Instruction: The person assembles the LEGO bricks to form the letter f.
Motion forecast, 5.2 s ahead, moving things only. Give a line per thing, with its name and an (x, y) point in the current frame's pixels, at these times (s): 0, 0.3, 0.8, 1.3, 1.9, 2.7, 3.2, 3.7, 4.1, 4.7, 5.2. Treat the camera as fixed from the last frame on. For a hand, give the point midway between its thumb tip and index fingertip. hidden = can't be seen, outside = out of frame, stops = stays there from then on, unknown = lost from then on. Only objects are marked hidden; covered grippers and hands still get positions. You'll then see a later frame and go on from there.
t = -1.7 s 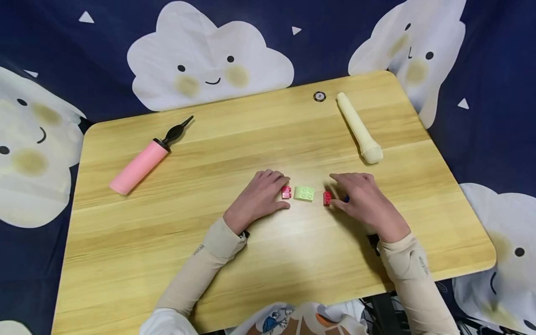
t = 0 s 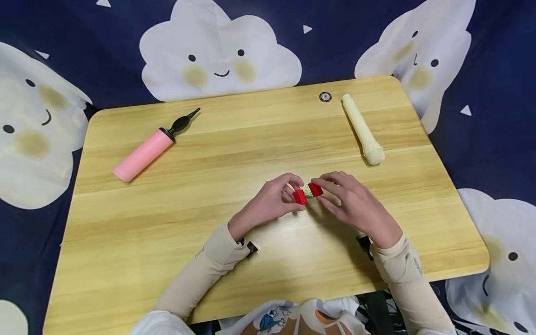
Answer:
small red LEGO brick: (300, 196) (292, 207) (290, 211) (291, 214) (287, 215) hidden hidden hidden hidden hidden hidden
small red LEGO brick: (315, 190) (303, 199) (302, 206) (301, 208) (290, 213) (287, 212) (287, 211) (287, 211) (287, 213) (286, 214) (284, 217)
left hand: (302, 200) (295, 212) (292, 215) (290, 217) (288, 218) (287, 217) (287, 217) (287, 217) (287, 217) (284, 220) (280, 222)
right hand: (315, 193) (305, 203) (303, 207) (302, 212) (292, 216) (289, 216) (289, 216) (289, 216) (289, 215) (286, 214) (271, 192)

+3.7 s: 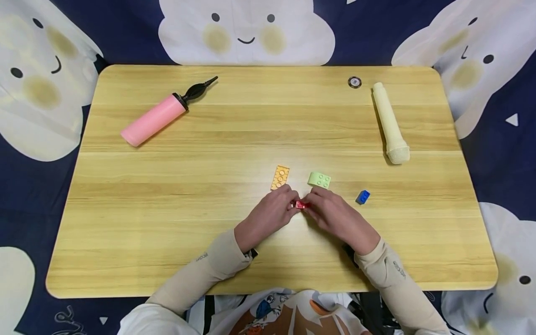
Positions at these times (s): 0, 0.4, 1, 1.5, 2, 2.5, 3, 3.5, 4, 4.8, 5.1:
flat yellow LEGO plate: (281, 177) (281, 177) (281, 177) (281, 177) (281, 184) (288, 179) (296, 180) (305, 184) (309, 199) (303, 199) (301, 197)
left hand: (298, 209) (298, 209) (295, 211) (291, 212) (289, 211) (289, 215) (285, 214) (289, 206) (291, 211) (293, 203) (293, 202)
right hand: (301, 209) (301, 208) (299, 207) (286, 182) (285, 185) (295, 184) (301, 180) (308, 184) (309, 196) (303, 197) (301, 195)

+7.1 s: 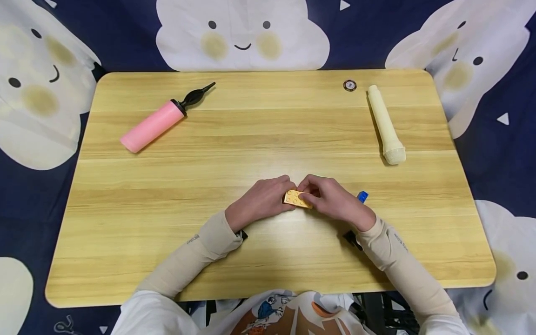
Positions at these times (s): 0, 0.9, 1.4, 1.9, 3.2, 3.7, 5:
small blue LEGO brick: (362, 196) (362, 196) (362, 196) (362, 196) (362, 196) (357, 195) (337, 196)
right hand: (298, 196) (301, 191) (335, 182) (357, 187) (363, 200) (357, 199) (337, 199)

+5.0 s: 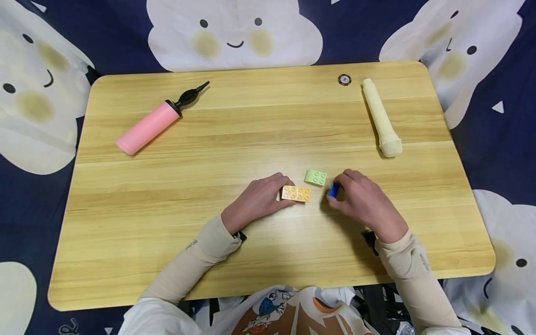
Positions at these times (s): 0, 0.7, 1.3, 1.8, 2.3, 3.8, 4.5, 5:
small blue LEGO brick: (333, 191) (315, 194) (301, 193) (295, 192) stops
right hand: (333, 194) (315, 198) (299, 196) (293, 196) (290, 195) (290, 196) (291, 196) (305, 187)

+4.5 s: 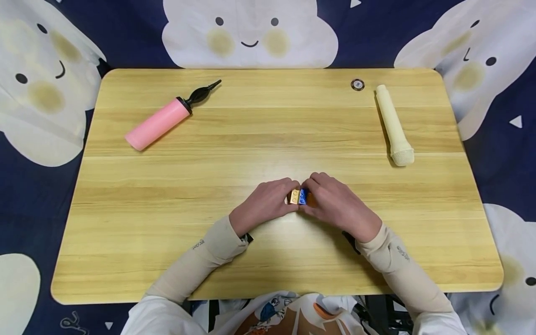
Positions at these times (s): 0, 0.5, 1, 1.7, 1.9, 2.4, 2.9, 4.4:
light green curved LEGO brick: (322, 182) (322, 182) (326, 184) (325, 185) (328, 180) (329, 179) stops
right hand: (301, 201) (316, 192) (326, 185) (320, 189) (322, 193) (324, 179) (326, 181) (329, 178)

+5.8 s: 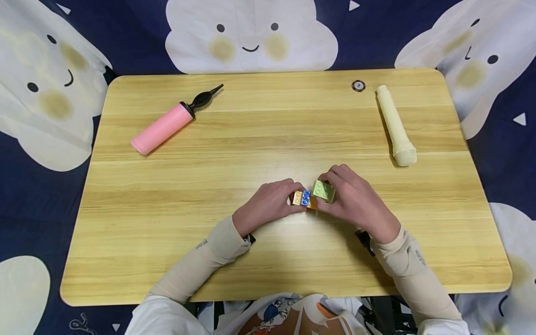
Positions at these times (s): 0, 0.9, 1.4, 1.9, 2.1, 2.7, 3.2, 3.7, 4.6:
light green curved LEGO brick: (324, 191) (315, 199) (314, 199) (313, 198) (313, 198) (314, 198) (313, 200) (312, 199) (311, 182)
left hand: (303, 203) (303, 204) (302, 204) (301, 203) (300, 202) (305, 202) (303, 196) (306, 200) (303, 190)
right hand: (320, 192) (310, 200) (308, 200) (307, 200) (307, 200) (307, 200) (309, 202) (308, 196) (311, 189)

